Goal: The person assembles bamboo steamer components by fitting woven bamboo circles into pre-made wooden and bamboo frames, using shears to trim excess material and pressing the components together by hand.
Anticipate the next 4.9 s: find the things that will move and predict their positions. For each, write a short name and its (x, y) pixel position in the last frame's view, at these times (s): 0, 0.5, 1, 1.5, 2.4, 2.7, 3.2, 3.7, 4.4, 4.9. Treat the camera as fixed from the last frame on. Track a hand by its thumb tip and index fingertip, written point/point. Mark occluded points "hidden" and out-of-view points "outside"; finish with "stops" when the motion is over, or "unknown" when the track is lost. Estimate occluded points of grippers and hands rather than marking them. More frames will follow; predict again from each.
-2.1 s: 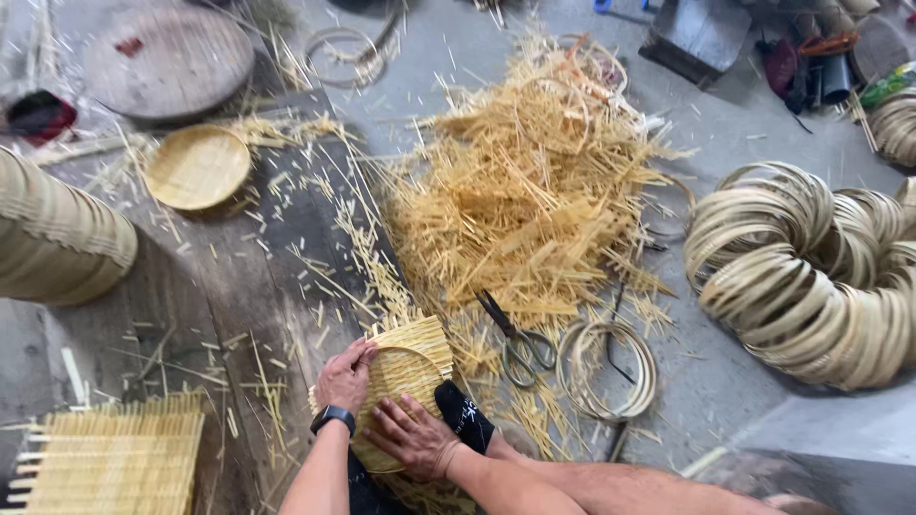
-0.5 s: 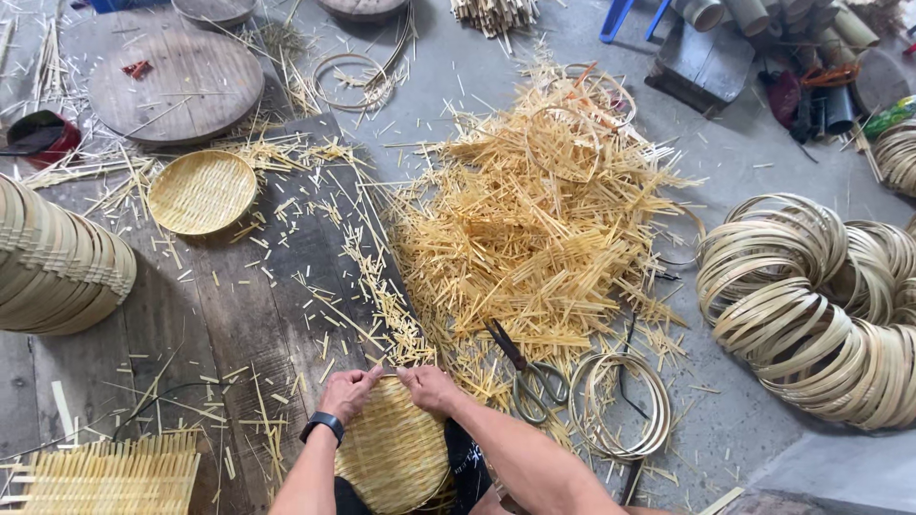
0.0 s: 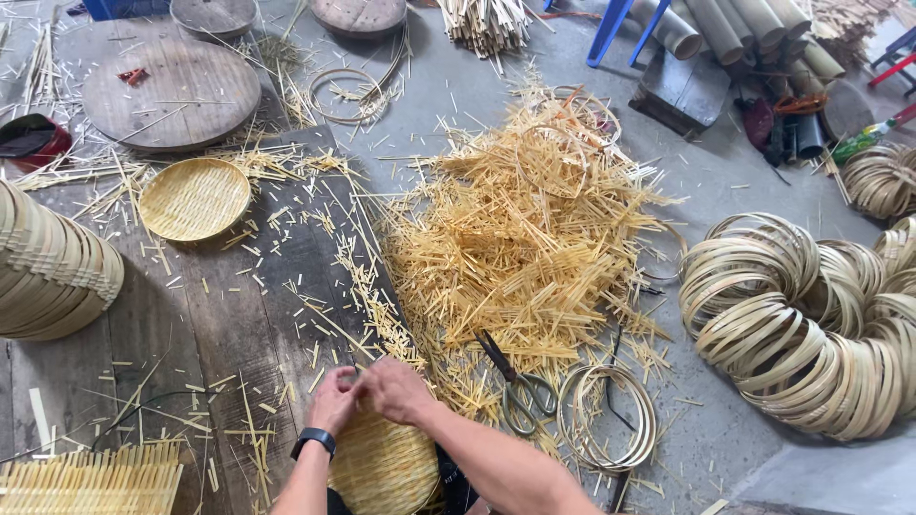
woven bamboo mat: (381, 458) (390, 456) (386, 438) (359, 428) (361, 449) (384, 463) (371, 475) (377, 481) (364, 487) (367, 497)
thin bamboo hoop: (381, 451) (390, 456) (386, 438) (366, 439) (367, 452) (382, 467) (374, 475) (378, 481) (367, 486) (371, 494)
round wooden mold with handle: hidden hidden hidden (366, 429) (368, 448) (383, 465) (376, 470) (381, 478) (370, 483) (376, 494)
large metal shears: (515, 383) (515, 383) (515, 383) (515, 383) (486, 392) (508, 425) (444, 435) (439, 429) (433, 433) (423, 438)
left hand: (360, 376)/(351, 376) (334, 415)/(330, 427) (386, 399)/(354, 370) (366, 488)/(374, 459) (418, 468)/(359, 423) (414, 494)/(383, 423) (396, 493)/(353, 440) (391, 510)/(366, 442) (408, 485)/(364, 442) outside/(394, 461)
right hand: (364, 376)/(378, 393) (337, 399)/(365, 385) (457, 391)/(455, 386) (704, 416)/(681, 426) (495, 425)/(506, 401) (506, 460)/(517, 443) (456, 452)/(468, 421) (446, 431)/(464, 414) (448, 436)/(460, 417) (437, 442)/(449, 419)

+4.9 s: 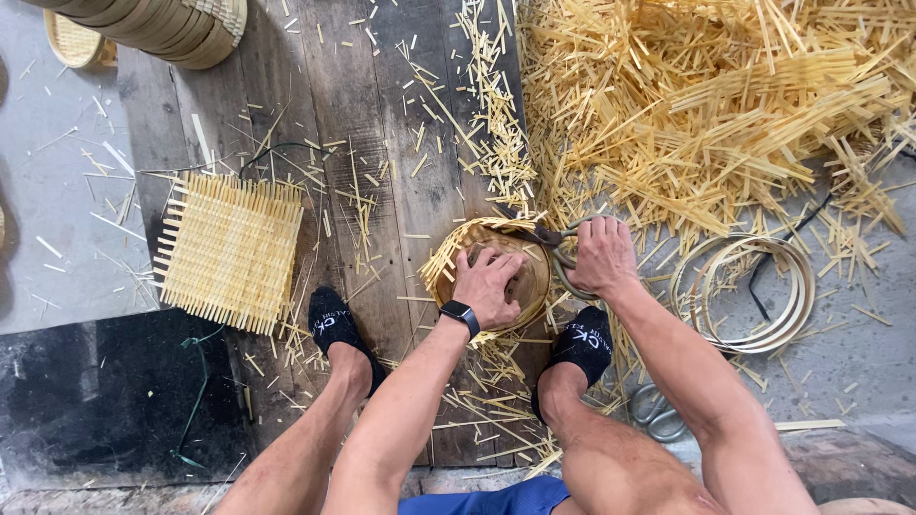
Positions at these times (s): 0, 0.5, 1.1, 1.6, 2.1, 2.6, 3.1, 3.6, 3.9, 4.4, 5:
round wooden mold with handle: (495, 276) (489, 278) (486, 278) (489, 278) (481, 271) (488, 277) (487, 284) stops
large metal shears: (560, 246) (565, 244) (570, 253) (574, 254) (568, 246) (565, 244) (554, 244) (546, 246) (557, 251) (559, 250) (630, 258)
left hand: (512, 304)/(521, 256) (502, 310)/(523, 285) (507, 304)/(480, 239) (496, 307)/(508, 246) (519, 294)/(494, 240) (505, 311)/(520, 270) (503, 314)/(521, 297) (512, 308)/(482, 250) (496, 315)/(493, 255) (493, 323)/(511, 269) (497, 325)/(511, 271)
right hand: (573, 255)/(596, 238) (577, 248)/(595, 241) (577, 258)/(597, 245) (589, 257)/(606, 250) (581, 255)/(603, 244) (578, 256)/(600, 242) (572, 254)/(591, 237) (555, 266)/(579, 234) (578, 255)/(589, 257) (577, 258)/(597, 255) (619, 270)/(651, 274)

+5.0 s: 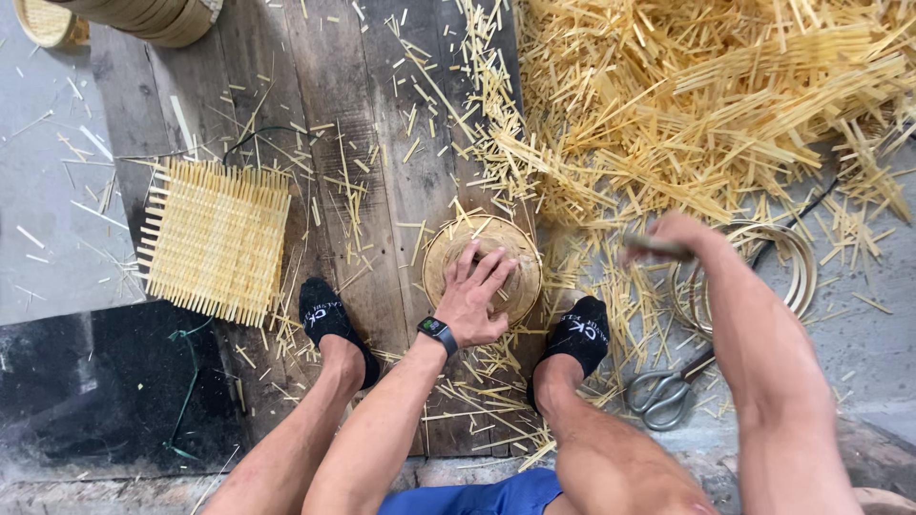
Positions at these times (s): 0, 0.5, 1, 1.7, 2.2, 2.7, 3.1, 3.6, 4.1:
woven bamboo mat: (482, 272) (489, 276) (489, 276) (493, 271) (496, 250) (480, 247) (507, 243) (482, 250) (456, 227)
thin bamboo hoop: (482, 272) (487, 273) (491, 273) (493, 268) (496, 250) (481, 246) (510, 236) (481, 242) (457, 226)
round wooden mold with handle: (482, 272) (488, 275) (488, 275) (494, 271) (495, 249) (486, 249) (525, 260) (520, 266) (618, 268)
large metal shears: (637, 245) (619, 196) (633, 197) stops
left hand: (498, 314)/(512, 258) (471, 216)/(465, 215) (506, 221)/(497, 215) (443, 262)/(437, 258) (474, 292)/(477, 289) (452, 288)/(451, 274) (499, 253)/(490, 239) (452, 228)/(462, 231) (406, 245)/(413, 246)
right hand: (625, 256)/(659, 260) (596, 242)/(627, 217) (539, 251)/(549, 254) (547, 273)/(548, 273) (535, 280)/(533, 284) (527, 286)/(556, 249) (507, 302)/(562, 245) (516, 306)/(558, 259) (648, 296)/(628, 258)

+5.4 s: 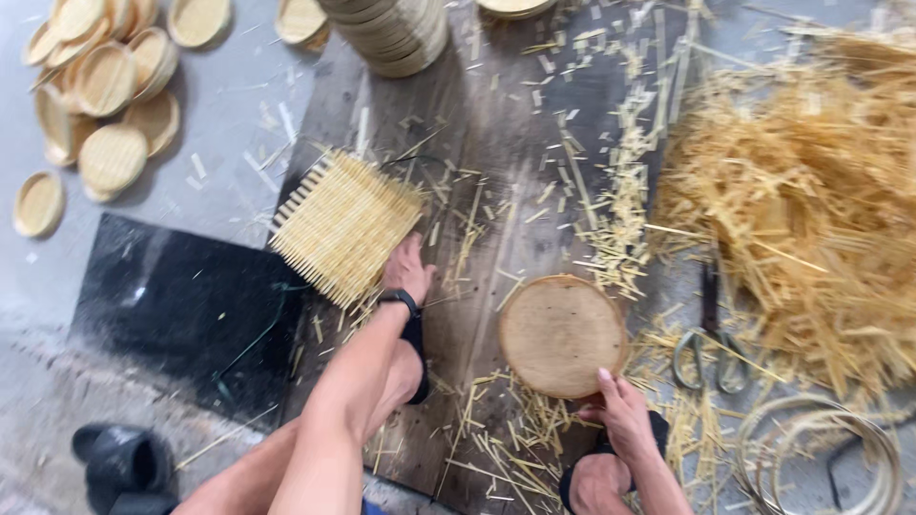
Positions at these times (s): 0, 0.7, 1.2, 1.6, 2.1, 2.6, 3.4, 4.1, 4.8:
woven bamboo mat: (348, 227) (311, 158) (594, 314) (585, 324) (587, 307) (593, 308) (595, 276) stops
thin bamboo hoop: hidden hidden hidden hidden hidden hidden hidden outside (737, 332)
left hand: (434, 271)/(417, 241) (323, 209)/(320, 181) (548, 373)/(561, 338) (528, 308)/(523, 298) (528, 291)/(520, 275) (570, 364)/(556, 372) (623, 364)/(620, 365) (672, 310)/(672, 268) (606, 241)/(607, 280)
right hand: (606, 373)/(590, 376) (644, 371)/(628, 368) (638, 344)/(640, 337) (641, 348)/(648, 342) (641, 329)/(652, 326) (644, 330)/(655, 325) (765, 465)/(835, 469) outside outside/(892, 306)

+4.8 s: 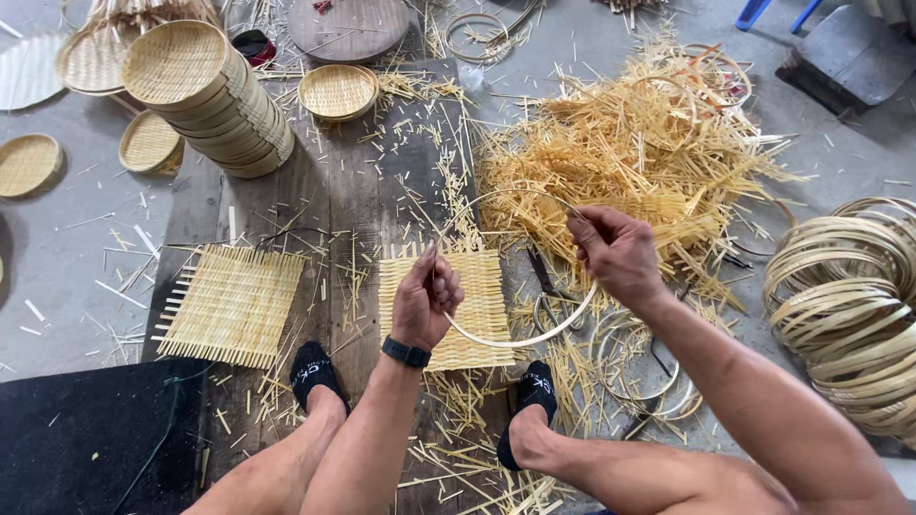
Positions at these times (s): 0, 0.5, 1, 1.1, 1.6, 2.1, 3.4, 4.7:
thin bamboo hoop: (515, 267) (511, 366) (456, 248) (468, 271) (467, 314) (441, 303) (435, 324) (446, 337)
left hand: (426, 248)/(438, 272) (462, 233)/(458, 295) (365, 233)/(392, 254) (376, 239)/(396, 255) (417, 261)/(415, 283) (361, 271)/(373, 288) (385, 333)/(377, 328) (430, 289)/(431, 284)
right hand: (576, 224)/(563, 223) (475, 293)/(481, 290) (552, 223)/(530, 235) (557, 229)/(528, 247) (527, 259)/(527, 293) (506, 264)/(502, 276) (478, 308)/(484, 300) (421, 392)/(412, 338)

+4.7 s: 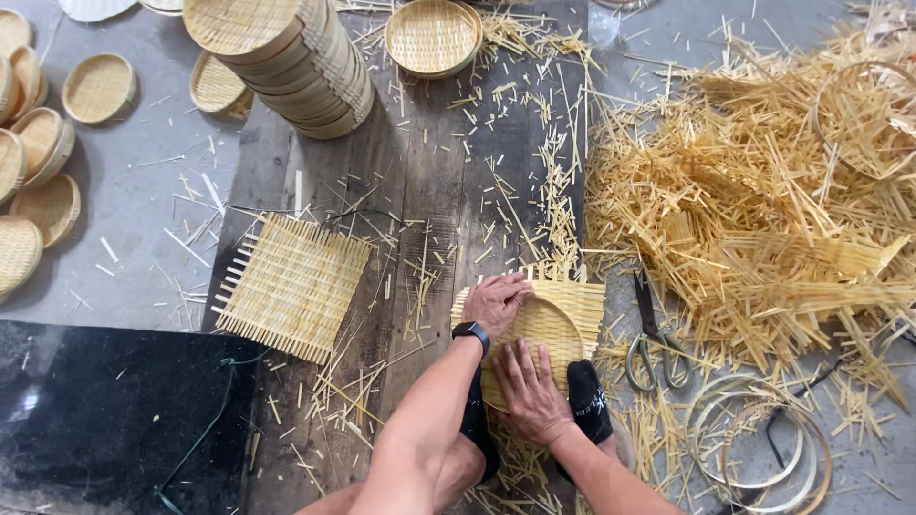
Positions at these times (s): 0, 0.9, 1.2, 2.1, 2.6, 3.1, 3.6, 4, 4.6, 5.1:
round wooden mold with handle: hidden hidden hidden hidden (533, 320) (511, 329) (512, 335) (511, 335) (529, 348) (532, 356)
large metal shears: (651, 338) (651, 338) (651, 338) (651, 338) (651, 338) (623, 330) (619, 356) (570, 361) (600, 351) (598, 347)
woven bamboo mat: (532, 338) (536, 340) (531, 341) (517, 343) (531, 304) (513, 332) (510, 333) (510, 333) (527, 347) (530, 357)
thin bamboo hoop: (532, 353) (530, 358) (525, 360) (516, 346) (528, 307) (510, 331) (511, 335) (510, 334) (528, 348) (531, 357)
left hand: (526, 294)/(528, 286) (526, 296)/(529, 284) (527, 303)/(528, 297) (521, 277)/(513, 290) (527, 320)/(528, 314) (535, 354)/(500, 299) (528, 365)/(534, 314) (521, 373)/(542, 320) (540, 368)/(495, 305) (535, 385)/(521, 309)
right hand: (493, 413)/(495, 355) (486, 398)/(488, 357) (511, 368)/(509, 351) (548, 291)/(545, 317) (715, 342)/(725, 358) (617, 367)/(637, 356) (598, 377)/(605, 390) (555, 387)/(562, 394) (605, 360)/(617, 353) (593, 368)/(625, 358)

